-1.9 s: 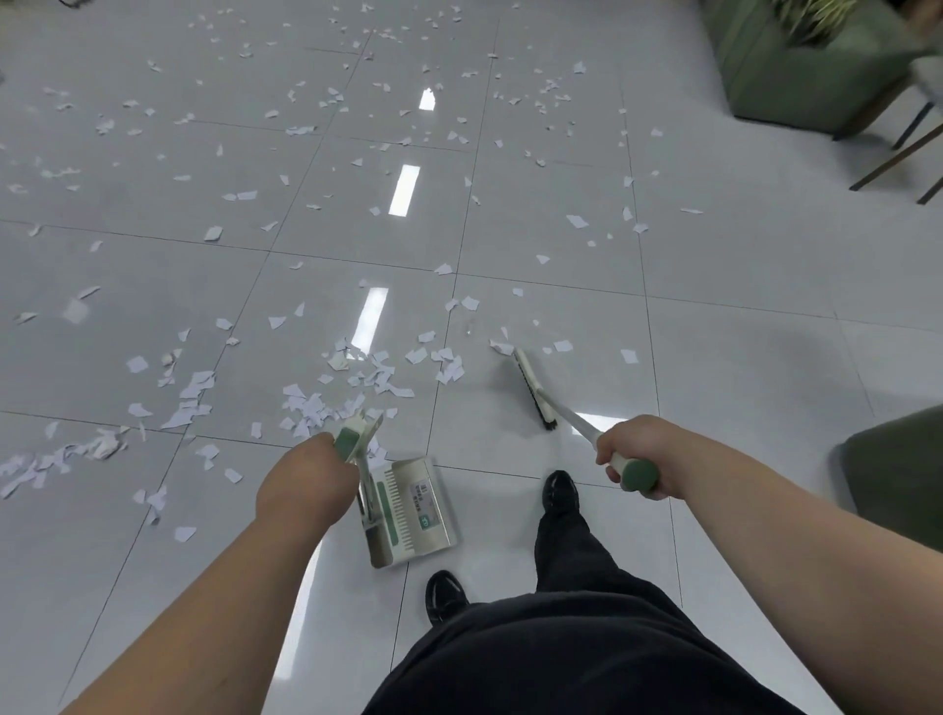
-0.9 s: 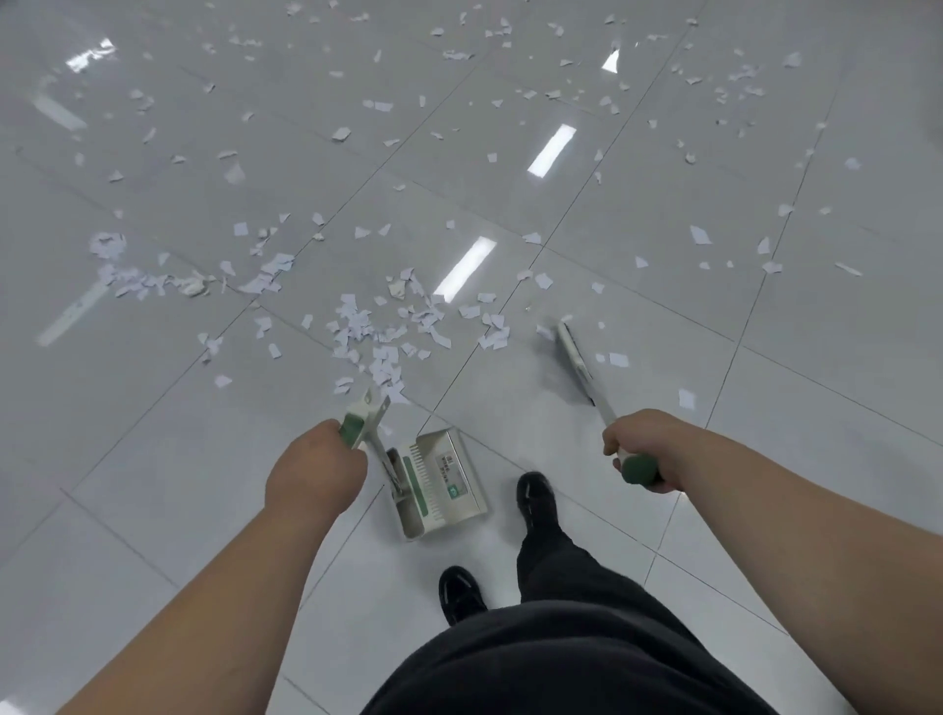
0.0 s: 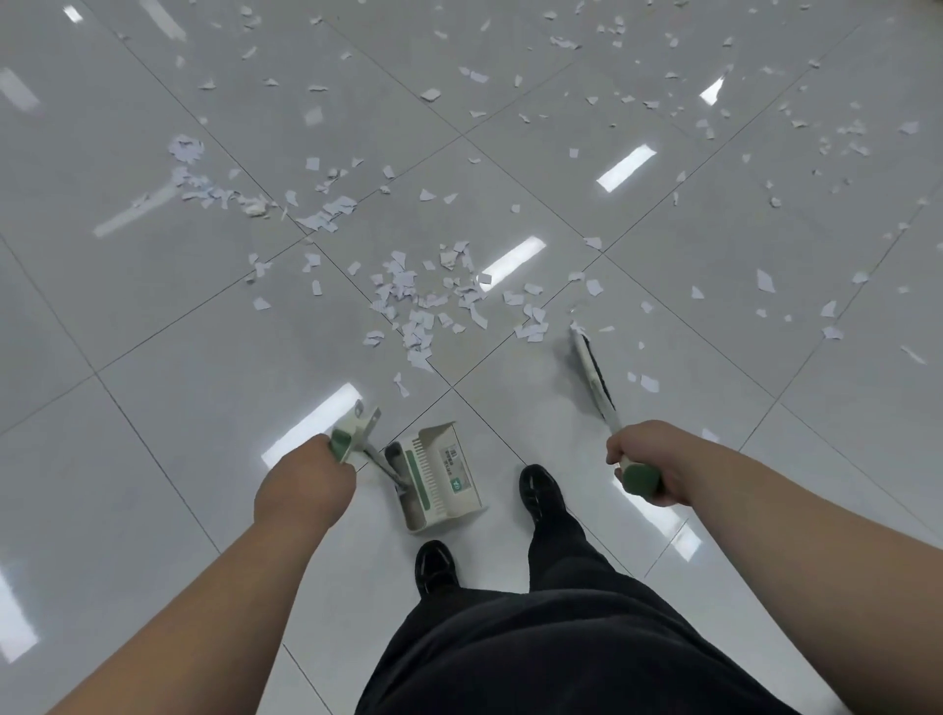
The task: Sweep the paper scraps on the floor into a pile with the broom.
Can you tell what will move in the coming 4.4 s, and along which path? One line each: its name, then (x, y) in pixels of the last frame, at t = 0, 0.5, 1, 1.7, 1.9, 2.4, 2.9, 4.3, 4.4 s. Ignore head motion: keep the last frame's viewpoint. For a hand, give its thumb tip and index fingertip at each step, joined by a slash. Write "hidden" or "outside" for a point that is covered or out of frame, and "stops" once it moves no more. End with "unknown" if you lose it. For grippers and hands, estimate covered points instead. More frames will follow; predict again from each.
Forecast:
white and green broom: (606, 401) (583, 417) (563, 420) (563, 432) (563, 440) (570, 465) (591, 507) (737, 578) (715, 570)
white and green long-handled dustpan: (420, 475) (391, 485) (378, 481) (385, 485) (383, 487) (379, 503) (406, 520) (523, 603) (519, 579)
left hand: (330, 466)/(331, 471) (329, 463)/(331, 469) (329, 463)/(328, 467) (330, 451)/(330, 458) (332, 461)/(331, 468) (327, 492)/(328, 498) (326, 520)/(328, 527) (421, 576)/(428, 583) (429, 552)/(434, 560)
right hand: (613, 465)/(613, 454) (608, 482)/(611, 471) (587, 487)/(589, 477) (582, 497)/(587, 485) (576, 509)/(581, 497) (597, 548)/(601, 532) (628, 611)/(623, 592) (799, 702)/(788, 683) (778, 693)/(768, 673)

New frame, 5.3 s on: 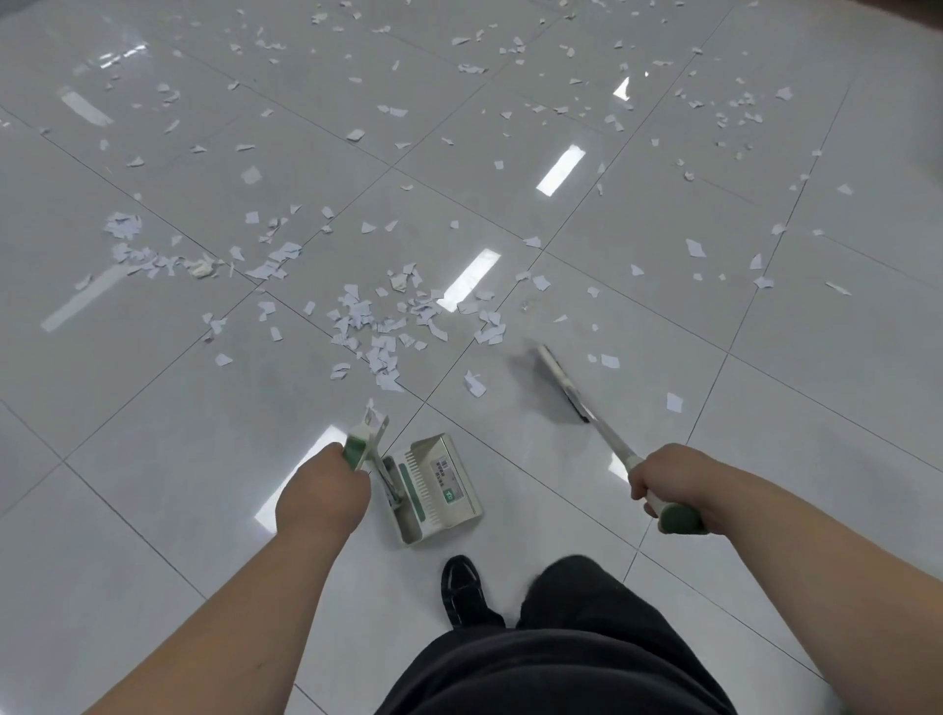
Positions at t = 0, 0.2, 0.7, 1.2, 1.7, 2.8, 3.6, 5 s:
white and green broom: (604, 429) (591, 433) (557, 415) (561, 418) (617, 434) (845, 406) (483, 286) (327, 282)
white and green long-handled dustpan: (417, 484) (405, 472) (386, 478) (378, 474) (445, 463) (643, 400) (409, 364) (247, 435)
white paper scraps: (380, 321) (380, 321) (380, 321) (380, 321) (380, 321) (380, 321) (404, 240) (241, 242)
left hand: (342, 475)/(345, 481) (336, 472)/(337, 480) (319, 463)/(322, 464) (321, 463)/(324, 465) (402, 442)/(403, 447) (562, 378)/(566, 381) (331, 367)/(333, 370) (155, 470)/(163, 470)
right hand: (641, 498)/(640, 488) (634, 490)/(630, 480) (601, 461)/(603, 450) (633, 467)/(635, 463) (716, 465)/(712, 467) (856, 472)/(856, 470) (501, 320)/(504, 317) (343, 312)/(352, 312)

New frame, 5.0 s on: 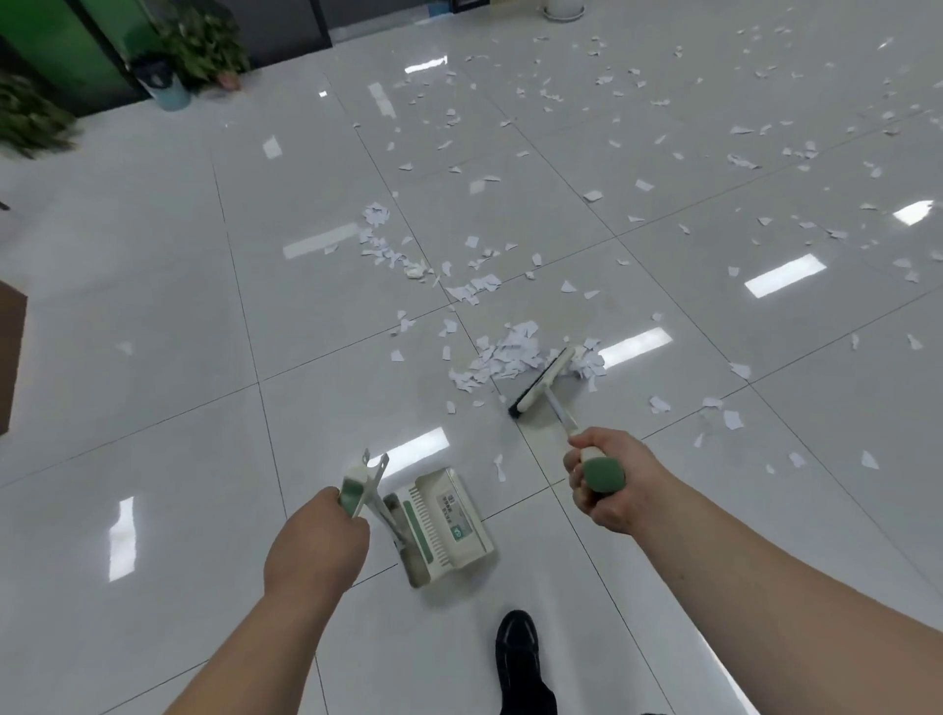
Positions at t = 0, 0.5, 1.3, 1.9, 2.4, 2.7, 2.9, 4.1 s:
white and green broom: (560, 410) (524, 487) (552, 312) (555, 323) (555, 263) (627, 235) (684, 240) (483, 223)
white and green long-handled dustpan: (421, 525) (410, 543) (473, 452) (513, 416) (526, 374) (563, 331) (585, 313) (428, 277)
white paper scraps: (508, 357) (502, 361) (532, 265) (571, 208) (560, 195) (590, 174) (590, 174) (454, 172)
left hand: (340, 522)/(345, 526) (318, 524)/(326, 528) (395, 468)/(402, 470) (421, 426)/(425, 426) (453, 398)/(458, 396) (485, 337)/(489, 338) (504, 297)/(512, 300) (370, 256)/(371, 258)
right hand: (563, 450)/(570, 451) (513, 496)/(521, 500) (551, 336)/(550, 339) (547, 332)/(553, 334) (557, 285)/(555, 291) (645, 270)/(639, 271) (700, 283)/(690, 286) (483, 252)/(488, 252)

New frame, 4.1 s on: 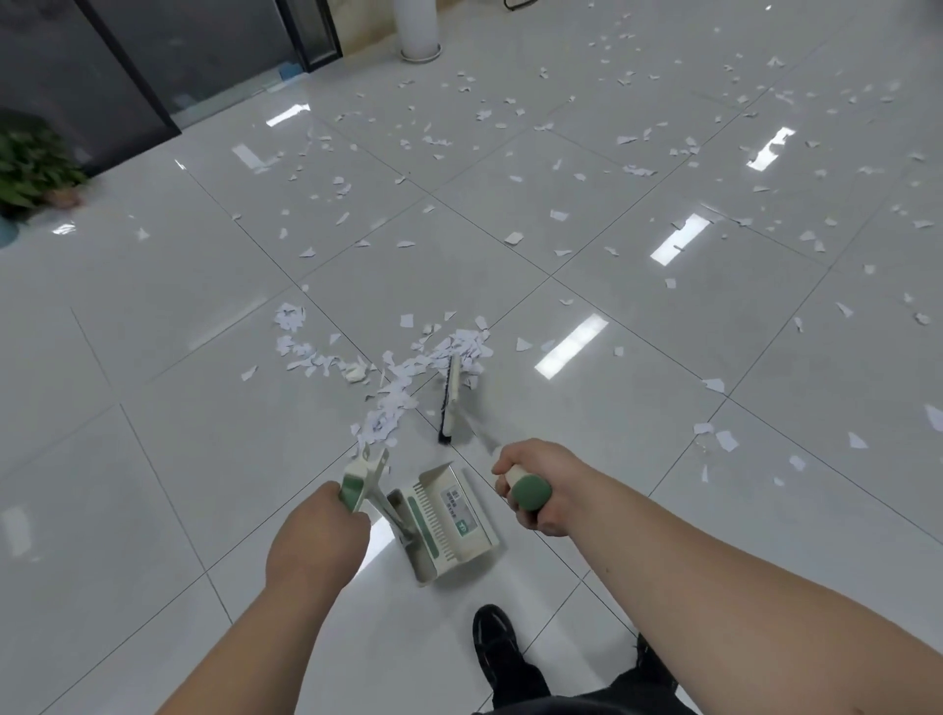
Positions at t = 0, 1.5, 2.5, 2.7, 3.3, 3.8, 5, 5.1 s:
white and green broom: (479, 431) (854, 446) outside outside (718, 228) (864, 252) outside outside
white and green long-handled dustpan: (427, 519) (757, 466) (847, 390) (813, 350) (690, 294) (745, 273) outside outside
left hand: (341, 521)/(344, 524) (676, 426)/(676, 428) (765, 340)/(770, 342) (736, 309)/(739, 311) (634, 269)/(634, 270) (697, 249)/(703, 248) outside outside
right hand: (496, 479)/(496, 465) (838, 509)/(822, 497) outside outside (759, 262)/(755, 265) (899, 299)/(889, 301) outside outside

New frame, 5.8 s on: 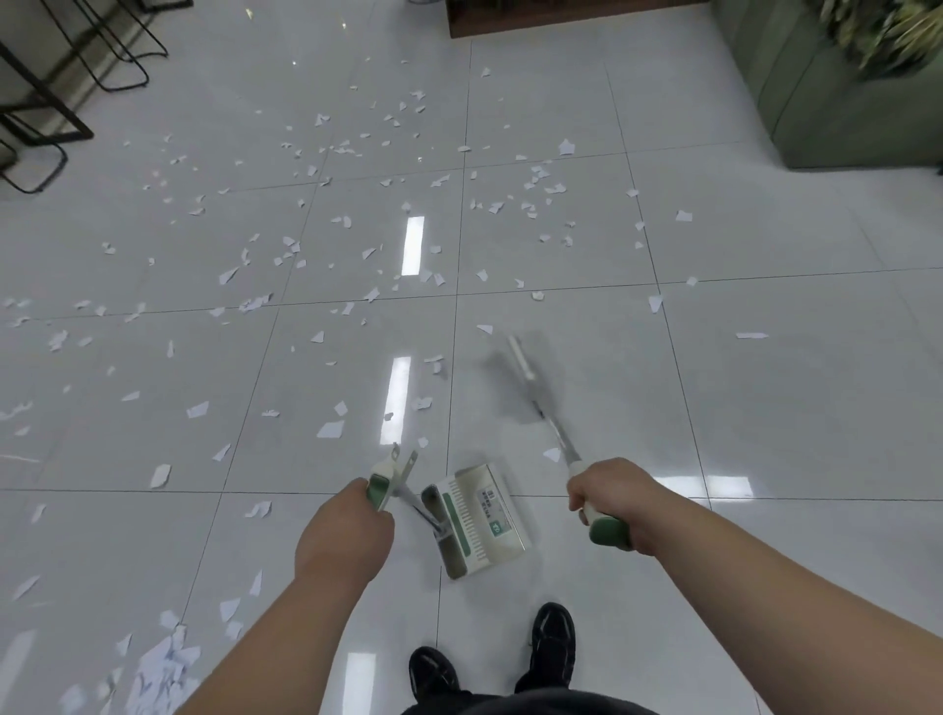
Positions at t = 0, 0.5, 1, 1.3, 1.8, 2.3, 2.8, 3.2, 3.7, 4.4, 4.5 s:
white and green broom: (560, 435) (579, 481) (285, 410) (206, 394) (297, 341) (471, 284) (710, 224) (785, 236) (647, 213) (575, 194) (576, 197)
white and green long-handled dustpan: (458, 517) (416, 519) (262, 495) (185, 483) (223, 418) (360, 340) (551, 245) (603, 246) (579, 232) (500, 239) (489, 245)
left hand: (364, 517)/(373, 514) (323, 503)/(329, 503) (175, 495)/(177, 496) (115, 499)/(117, 498) (159, 429)/(161, 430) (300, 326)/(305, 327) (488, 234)/(492, 233) (531, 229)/(534, 229) (510, 221)/(516, 222) (433, 235)/(439, 235) (419, 241)/(425, 241)
right hand: (578, 508)/(577, 500) (552, 552)/(549, 546) (280, 457)/(284, 447) (223, 422)/(234, 416) (314, 386)/(320, 381) (478, 344)/(480, 342) (705, 279)/(706, 279) (775, 278)/(775, 276) (642, 262)/(643, 261) (593, 235)/(592, 239) (589, 237)/(588, 244)

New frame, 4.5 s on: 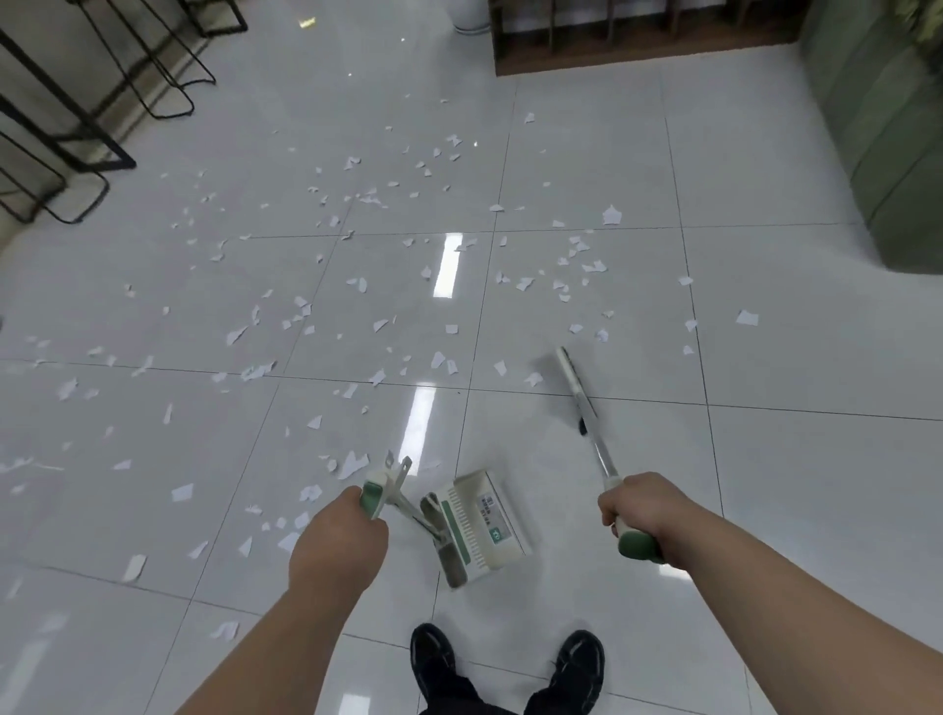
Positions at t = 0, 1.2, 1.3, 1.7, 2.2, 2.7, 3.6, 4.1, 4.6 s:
white and green broom: (597, 439) (155, 515) (173, 498) (332, 420) (418, 357) (322, 330) (648, 244) (587, 224) (431, 163)
white and green long-handled dustpan: (460, 525) (124, 611) (120, 601) (208, 509) (325, 425) (335, 389) (500, 273) (489, 240) (425, 215)
left hand: (359, 520)/(366, 523) (59, 643)/(55, 646) (65, 630)/(60, 631) (145, 526)/(152, 522) (244, 439)/(249, 438) (265, 409)/(272, 409) (432, 260)/(438, 260) (430, 230)/(432, 229) (379, 215)/(380, 215)
right hand: (607, 523)/(607, 513) (188, 545)/(198, 534) (205, 537)/(215, 526) (346, 481)/(354, 473) (417, 408)/(417, 400) (352, 357)/(352, 354) (637, 289)/(641, 294) (571, 259)/(576, 260) (448, 184)/(451, 184)

